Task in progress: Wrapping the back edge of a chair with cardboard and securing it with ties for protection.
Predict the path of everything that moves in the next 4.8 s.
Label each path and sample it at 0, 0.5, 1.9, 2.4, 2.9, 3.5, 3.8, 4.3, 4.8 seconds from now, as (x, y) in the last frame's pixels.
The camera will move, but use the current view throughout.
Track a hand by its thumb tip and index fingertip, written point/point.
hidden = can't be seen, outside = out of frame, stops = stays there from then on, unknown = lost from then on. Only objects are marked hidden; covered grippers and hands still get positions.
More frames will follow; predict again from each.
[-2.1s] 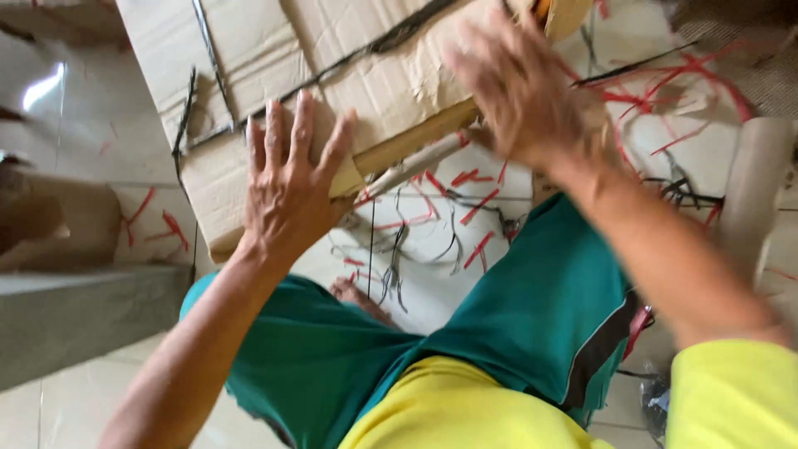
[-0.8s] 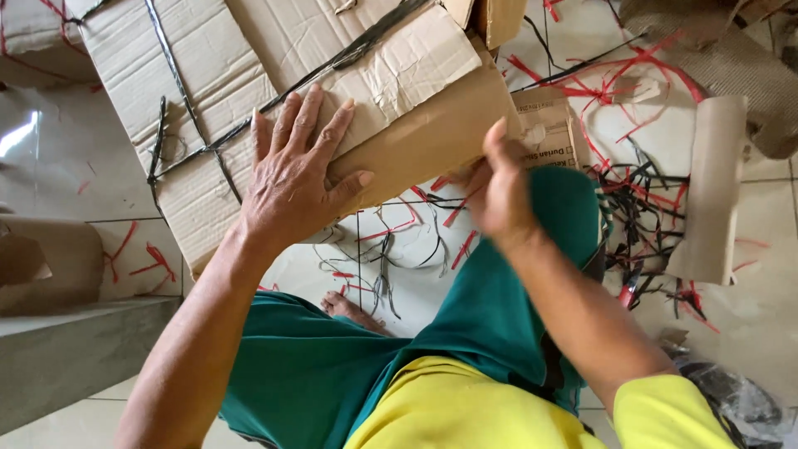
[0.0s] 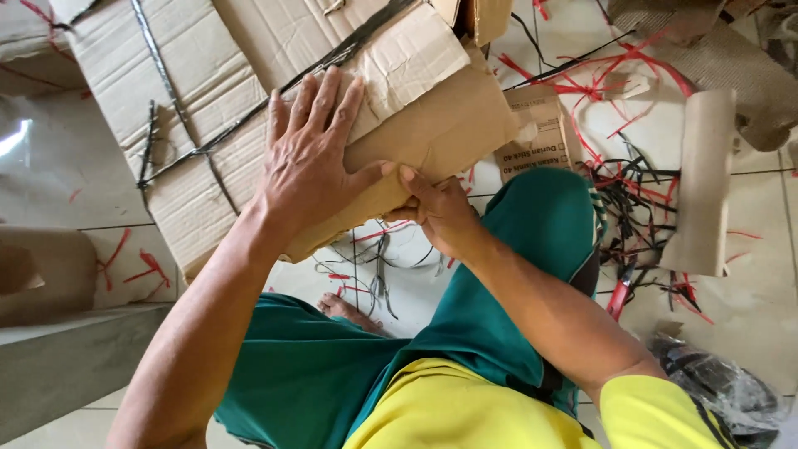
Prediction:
cardboard-wrapped wooden chair: (262, 69) (252, 73) (250, 30) (263, 66) (264, 65) (255, 44) (248, 35) (239, 18) (247, 30)
left hand: (392, 166)/(354, 79) (354, 126)/(361, 74) (361, 118)/(369, 74) (360, 112)/(366, 74) (329, 142)/(337, 84) (339, 138)/(336, 92) (341, 132)/(337, 86) (335, 121)/(330, 87) (337, 124)/(326, 94)
right hand: (407, 176)/(389, 177) (486, 99)/(520, 49) (433, 66)/(482, 17) (445, 58)/(498, 27) (448, 64)/(470, 16) (416, 51)/(404, 37) (421, 56)/(402, 39) (416, 48)/(400, 32) (370, 48)/(379, 70)

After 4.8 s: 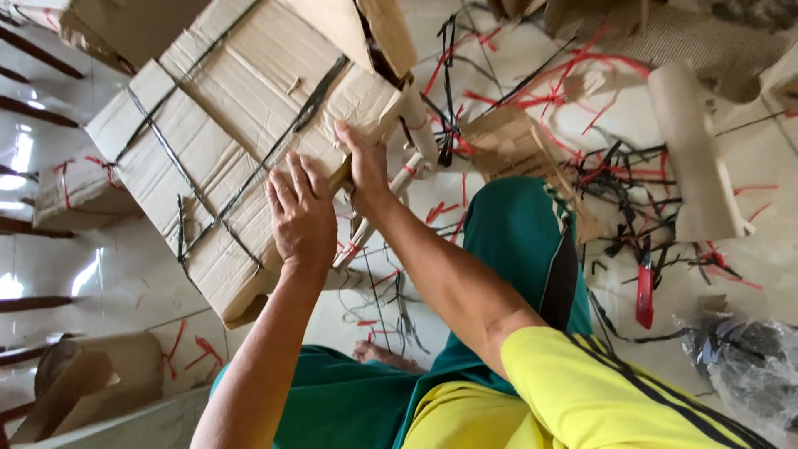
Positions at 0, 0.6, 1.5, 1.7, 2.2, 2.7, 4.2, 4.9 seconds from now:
cardboard-wrapped wooden chair: (237, 125) (225, 124) (218, 125) (220, 117) (266, 141) (237, 141) (342, 107) (356, 93)
printed cardboard piece: (514, 152) (514, 152) (514, 152) (514, 152) (514, 152) (503, 175) (592, 125) (650, 49)
left hand: (317, 176)/(302, 155) (334, 205)/(294, 149) (345, 174)/(315, 123) (342, 167)/(314, 120) (252, 279)/(217, 252) (165, 269)/(187, 234) (150, 182)/(178, 186) (219, 230)/(242, 242)
right hand: (333, 113)/(352, 127) (344, 131)/(370, 142) (364, 134)/(407, 96) (364, 136)/(398, 102) (460, 188)/(445, 166) (556, 227)/(556, 230) (464, 260)/(487, 228) (586, 130)/(609, 99)

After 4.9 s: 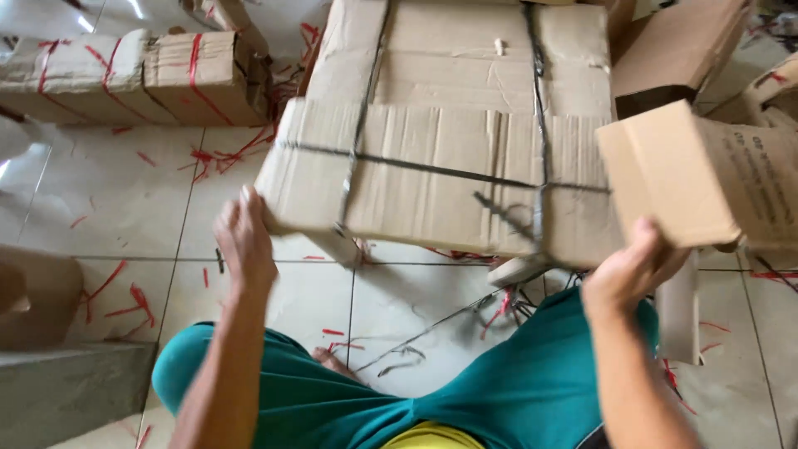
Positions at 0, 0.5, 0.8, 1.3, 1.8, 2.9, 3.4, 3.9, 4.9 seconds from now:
cardboard-wrapped wooden chair: (449, 112) (457, 156) (439, 130) (403, 132) stops
printed cardboard piece: (723, 181) (696, 24) outside (607, 78) (382, 188) (376, 248) (364, 267) (359, 262) (364, 298)
left hand: (249, 192)/(264, 212) (460, 369)/(461, 348) (536, 313)/(536, 299) (431, 333)/(447, 288) (275, 262)/(276, 223) (239, 246)/(249, 255) (238, 265)/(238, 265) (213, 244)/(226, 265) (295, 278)/(281, 268)
right hand: (650, 231)/(677, 211) (703, 56)/(728, 10) outside (586, 228)/(589, 193) (479, 303)/(456, 293) (469, 243)/(473, 256) (440, 277)/(449, 270) (430, 365)/(405, 354) (362, 284)/(368, 274)

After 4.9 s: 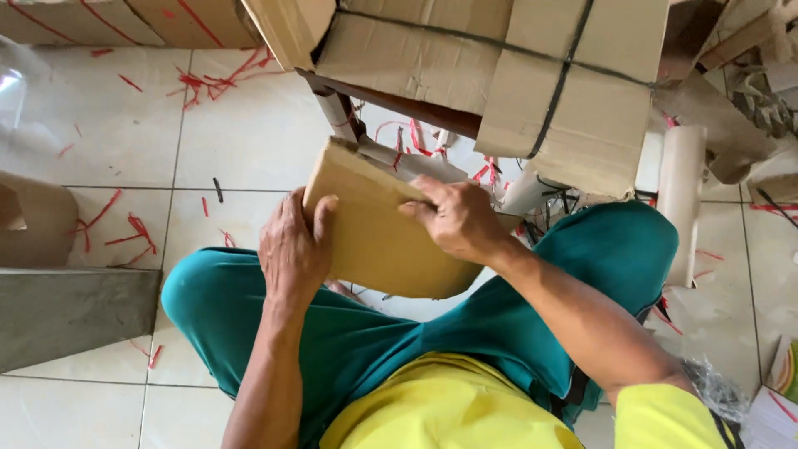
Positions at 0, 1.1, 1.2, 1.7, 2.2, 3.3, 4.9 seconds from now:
printed cardboard piece: (393, 231) (340, 204) (352, 196) (429, 155) (416, 163) (370, 123) (420, 125)
left hand: (337, 198)/(315, 194) (215, 151)/(239, 175) (216, 147)/(239, 169) (309, 131)/(291, 111) (306, 122)/(286, 89) (252, 138)/(232, 107) (303, 105)/(294, 93)
right hand: (405, 207)/(409, 198) (493, 175)/(459, 173) (478, 198)/(477, 218) (527, 155)/(586, 88) (570, 141)/(576, 100) (583, 72)/(557, 70) (496, 136)/(518, 57)

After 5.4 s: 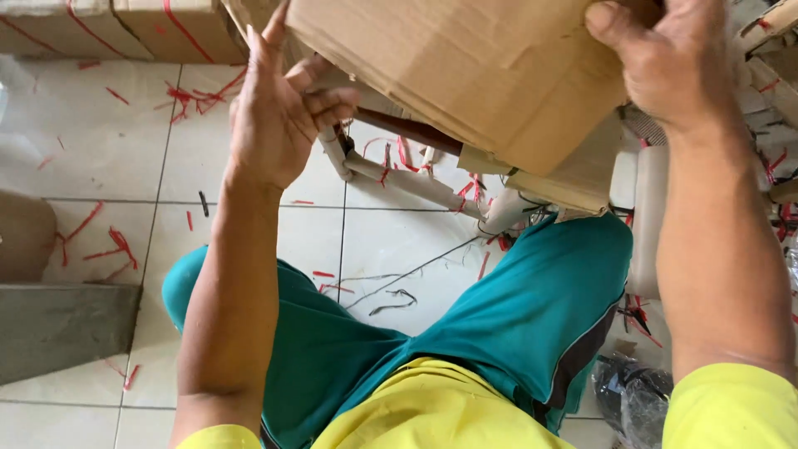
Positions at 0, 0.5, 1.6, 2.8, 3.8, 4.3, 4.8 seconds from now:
printed cardboard piece: (474, 62) (434, 62) (275, 179) (267, 181) (322, 151) (325, 148) (309, 153)
left hand: (259, 47)/(290, 6) (276, 51)/(289, 46) (132, 232)/(144, 238) (124, 243)/(126, 251) (205, 172)/(191, 184) (208, 155)/(192, 161) (196, 158)/(189, 159)
right hand: (584, 18)/outside outside (451, 136)/(449, 106) (404, 165)/(386, 141) (430, 173)/(419, 158) (459, 188)/(436, 169) (502, 170)/(485, 165)

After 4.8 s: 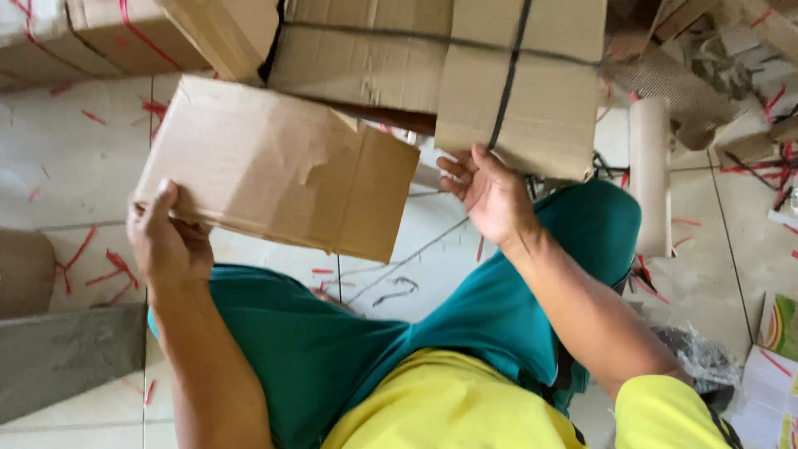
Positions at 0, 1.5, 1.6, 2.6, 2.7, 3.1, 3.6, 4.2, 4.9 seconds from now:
printed cardboard piece: (281, 168) (276, 202) (280, 196) (384, 125) (389, 126) (403, 129) (408, 107) (388, 122) (388, 126)
left hand: (166, 191)/(160, 192) (150, 237)/(135, 233) (159, 238)/(138, 211) (264, 147)/(244, 115) (284, 137)/(264, 92) (389, 192)/(397, 76) (389, 115)/(396, 84) (330, 139)/(339, 78) (342, 124)/(340, 76)
right hand: (475, 160)/(457, 157) (404, 227)/(408, 231) (414, 223)/(420, 226) (444, 164)/(464, 86) (432, 174)/(451, 85) (422, 200)/(446, 103) (451, 123)/(450, 100) (459, 160)/(449, 109) (413, 179)/(452, 115)

